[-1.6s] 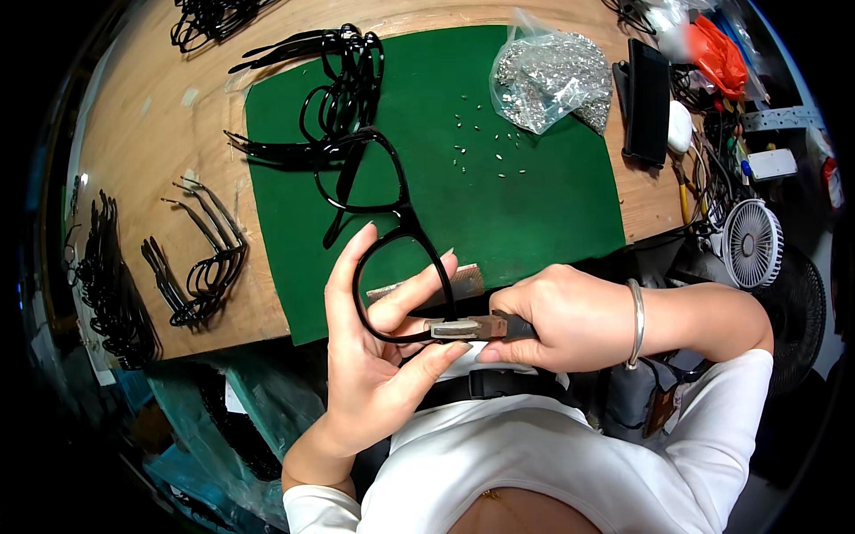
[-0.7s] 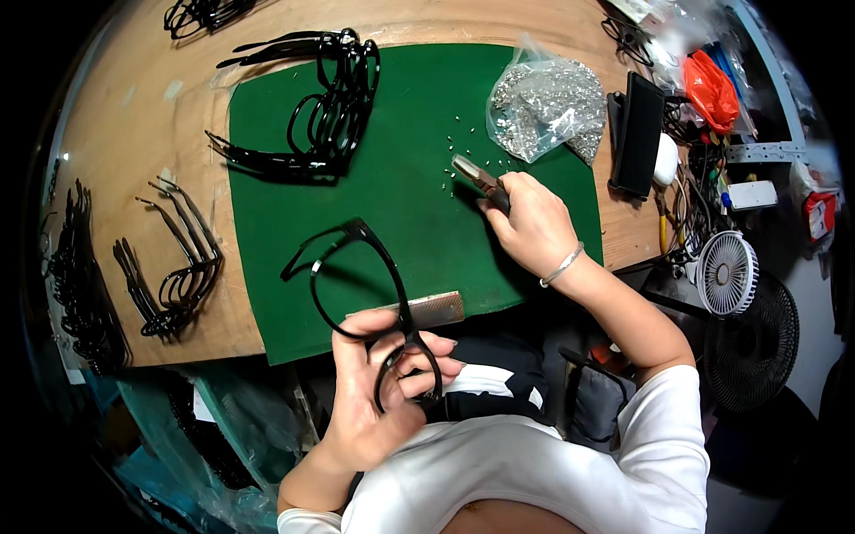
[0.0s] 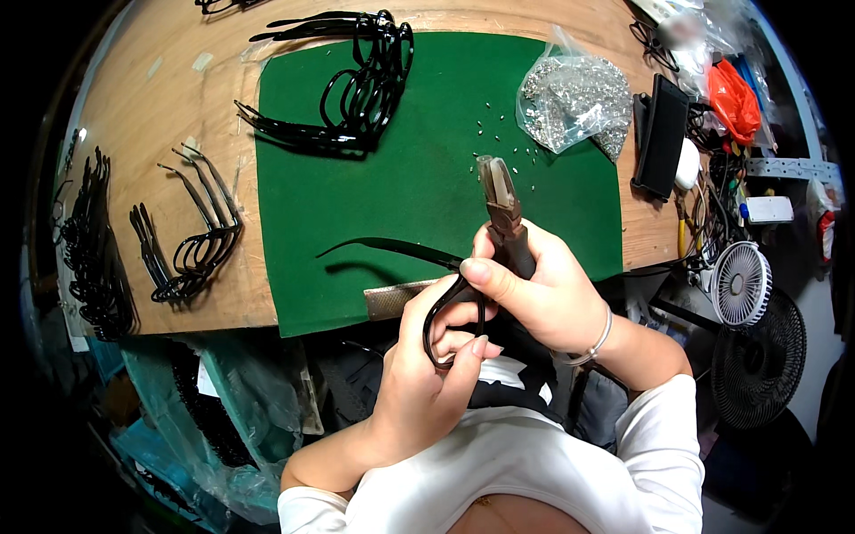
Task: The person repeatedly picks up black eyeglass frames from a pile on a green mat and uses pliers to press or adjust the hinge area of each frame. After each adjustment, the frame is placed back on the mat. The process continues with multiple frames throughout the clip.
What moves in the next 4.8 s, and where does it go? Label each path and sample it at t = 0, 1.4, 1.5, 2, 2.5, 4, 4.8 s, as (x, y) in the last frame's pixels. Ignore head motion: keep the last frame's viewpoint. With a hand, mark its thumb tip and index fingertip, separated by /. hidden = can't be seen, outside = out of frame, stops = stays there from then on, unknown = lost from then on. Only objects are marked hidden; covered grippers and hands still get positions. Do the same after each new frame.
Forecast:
metal pliers with dark handles: (505, 219) (503, 316) (505, 312) (477, 235) (471, 230) (524, 181) (504, 272)
black eyeglass frame: (454, 320) (446, 375) (445, 373) (314, 275) (196, 252) hidden hidden
black eyeglass frame: hidden hidden hidden hidden hidden (363, 218) (431, 211)
left hand: (475, 344)/(458, 278) (456, 387)/(459, 318) (459, 386)/(461, 315) (338, 307)/(330, 253) (220, 240)/(196, 213) (451, 326)/(337, 231) (483, 342)/(393, 216)
right hand: (468, 265)/(473, 266) (500, 338)/(515, 312) (500, 343)/(518, 320) (474, 262)/(478, 240) (468, 257)/(476, 236) (524, 210)/(526, 199) (475, 324)/(474, 323)

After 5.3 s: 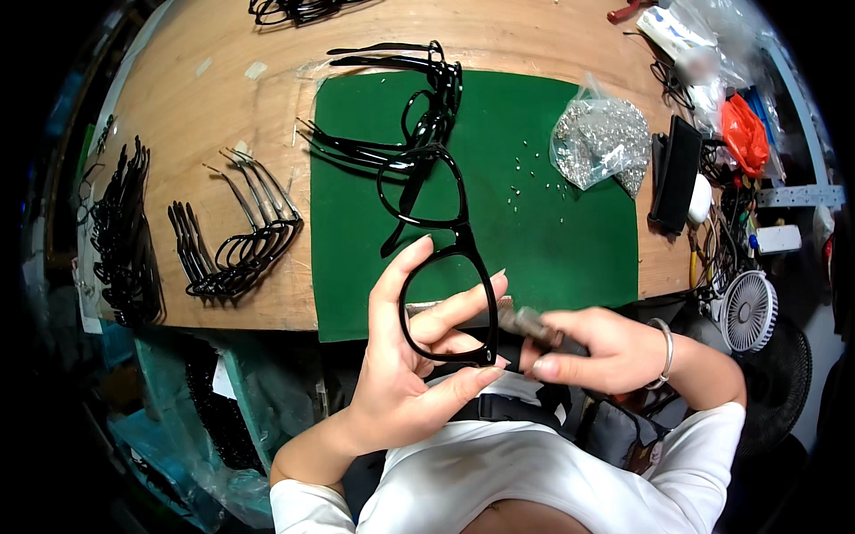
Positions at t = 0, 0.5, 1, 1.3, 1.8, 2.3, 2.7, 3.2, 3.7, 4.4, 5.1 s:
metal pliers with dark handles: (541, 330) (523, 353) (575, 235) (563, 200) (536, 276) (536, 249) (556, 344) (535, 334) (511, 268) (517, 261) (514, 254)
black eyeglass frame: (454, 240) (465, 247) (413, 280) (444, 289) (481, 344) (490, 374) (484, 380) (483, 385) (454, 390) (233, 262) (111, 187)
nested stack of black eyeglass frames: (240, 256) (240, 256) (240, 256) (240, 256) (240, 256) (240, 256) (240, 256) (240, 256) (240, 256) (235, 270) (113, 192)
left hand: (493, 377)/(413, 241) (493, 359)/(429, 241) (463, 362)/(394, 280) (466, 371)/(420, 272) (495, 364)/(478, 303) (508, 385)/(496, 312) (494, 401)/(505, 341) (499, 392)/(501, 339) (462, 402)/(461, 334) (267, 265)/(239, 242) (119, 187)/(122, 177)
right hand: (537, 368)/(528, 360) (515, 380)/(534, 364) (566, 252)/(572, 242) (561, 219)/(571, 215) (501, 304)/(506, 297) (515, 305)/(517, 313) (547, 373)/(544, 363) (526, 356)/(545, 335) (514, 295)/(522, 273) (512, 285)/(524, 267) (505, 271)/(522, 261)

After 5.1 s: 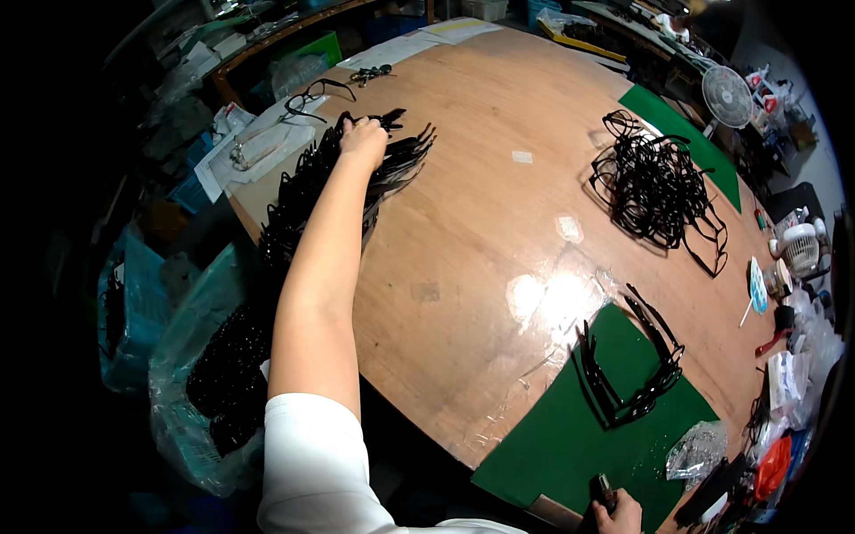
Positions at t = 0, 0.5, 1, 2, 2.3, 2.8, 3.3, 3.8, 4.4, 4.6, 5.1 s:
metal pliers with dark handles: (607, 494) (604, 497) (608, 511) (639, 472) (630, 470) (624, 470) (635, 526) (639, 518) (633, 530) (630, 524) outside
black eyeglass frame: hidden hidden (638, 382) (602, 476) (591, 484) (607, 482) (615, 477) (630, 483) (628, 485) (626, 487) (617, 494)
left hand: (375, 145)/(383, 141) (333, 262)/(334, 245) (639, 384)/(636, 370) outside/(589, 466) outside/(586, 480) outside/(602, 480) outside/(615, 489) outside/(621, 482) outside/(618, 484) outside/(613, 484) outside/(605, 484)
right hand: (594, 501)/(607, 500) (590, 510)/(601, 504) (598, 522)/(605, 512) (630, 490)/(640, 483) (625, 483)/(632, 477) (622, 484)/(630, 480) (609, 530)/(611, 525) outside outside outside outside

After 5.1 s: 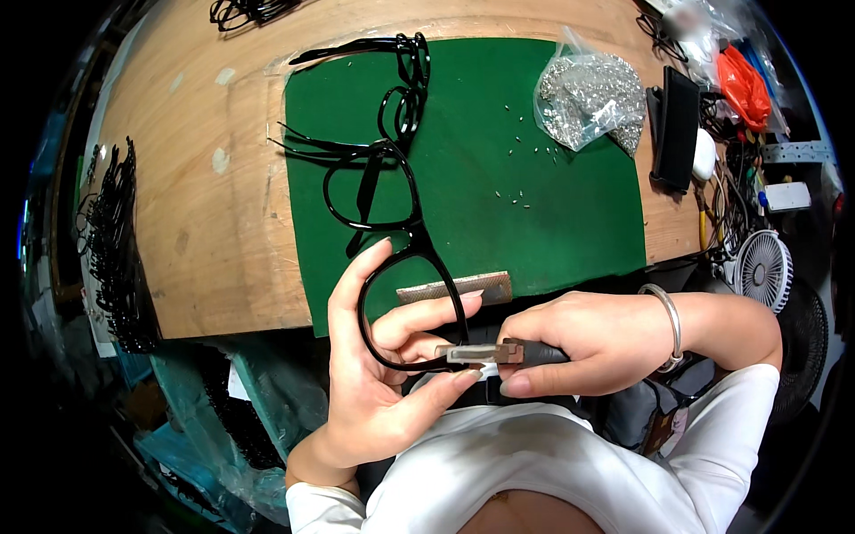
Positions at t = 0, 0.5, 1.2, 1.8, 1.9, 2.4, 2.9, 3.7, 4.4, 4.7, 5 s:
metal pliers with dark handles: (508, 352) (502, 337) (527, 204) (529, 239) (521, 247) (515, 220) (528, 319) (520, 253) (520, 245) (554, 221) (522, 194)
black eyeglass frame: (412, 240) (422, 237) (363, 258) (460, 315) (471, 318) (478, 343) (455, 361) (457, 368) (273, 275) stops
black eyeglass frame: (403, 87) (403, 87) (403, 87) (403, 87) (403, 87) (403, 87) (403, 87) (403, 87) (403, 87) (324, 39) (400, 241)
left hand: (468, 369)/(373, 243) (466, 352)/(383, 242) (422, 335)/(343, 268) (476, 335)/(463, 293) (491, 332)/(464, 272) (495, 357)/(477, 280) (467, 387)/(476, 320) (463, 386)/(465, 319) (359, 124)/(341, 114) (289, 114)/(301, 90) (458, 348)/(351, 257)
right hand: (511, 390)/(520, 369) (502, 373)/(529, 350) (530, 231)/(533, 214) (500, 264)/(509, 259) (485, 270)/(494, 268) (487, 268)/(488, 279) (522, 355)/(526, 339) (512, 281)/(520, 267) (513, 274)/(519, 261) (548, 243)/(549, 228) (534, 215)/(537, 202)

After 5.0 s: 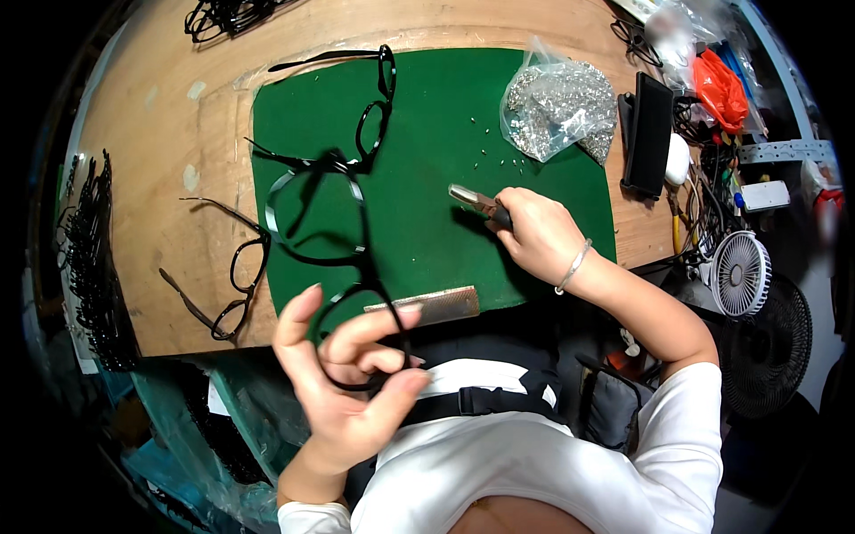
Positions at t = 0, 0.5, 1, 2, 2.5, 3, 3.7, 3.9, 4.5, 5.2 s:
metal pliers with dark handles: (489, 207) (508, 276) (482, 266) (480, 337) (470, 182) (460, 197) (470, 229) (486, 244) (492, 329) (486, 249)
black eyeglass frame: (358, 267) (378, 236) (416, 226) (393, 235) (369, 291) (422, 330) (446, 357) (437, 375) (440, 387) (352, 328)
left hand: (422, 368)/(313, 282) (466, 327)/(363, 257) (476, 340)/(385, 236) (445, 356)/(357, 247) (416, 367)/(349, 301) (427, 336)/(433, 335) (465, 371)/(443, 293) (455, 393)/(436, 306) (451, 398)/(452, 336) (370, 326)/(358, 283)
right hand: (502, 227)/(505, 214) (469, 311)/(476, 300) (463, 327)/(454, 317) (477, 373)/(490, 343) (478, 210)/(484, 197) (477, 219)/(479, 200) (443, 287)/(453, 295) (463, 309)/(469, 309) (486, 359)/(501, 333) (477, 280)/(491, 267)

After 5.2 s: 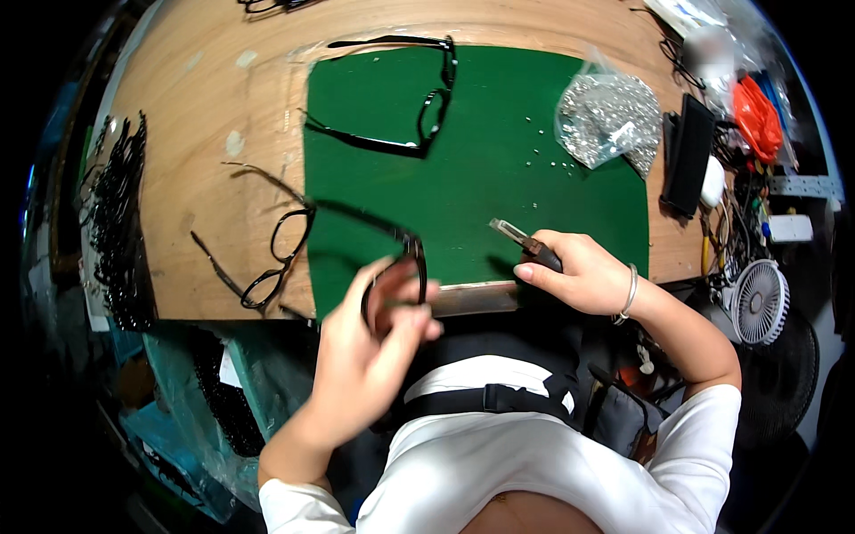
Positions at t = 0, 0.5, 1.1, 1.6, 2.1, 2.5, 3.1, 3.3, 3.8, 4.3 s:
metal pliers with dark handles: (532, 246) (544, 253) (543, 181) (551, 175) (542, 200) (549, 232) (548, 327) (530, 341) (529, 321) (555, 170)
black eyeglass frame: (398, 307) (267, 243) (261, 258) stops
black eyeglass frame: (444, 89) (444, 89) (439, 186) (431, 223) (427, 204) (446, 199) (456, 212) (464, 216) (470, 214) (439, 244)
left hand: (417, 307)/(407, 264) (288, 210)/(267, 186) (416, 302)/(353, 276) (469, 324)/(384, 224) (491, 311)/(404, 216) (508, 303)/(431, 218) (496, 353)/(407, 217) (505, 355)/(415, 216) (495, 337)/(428, 217) (472, 330)/(411, 251)
right hand: (521, 274)/(533, 265) (534, 274)/(538, 263) (549, 207)/(556, 199) (544, 196)/(558, 192) (537, 226)/(544, 215) (516, 277)/(518, 279) (535, 359)/(532, 347) (526, 377)/(529, 356) (531, 355)/(536, 335) (556, 197)/(568, 163)

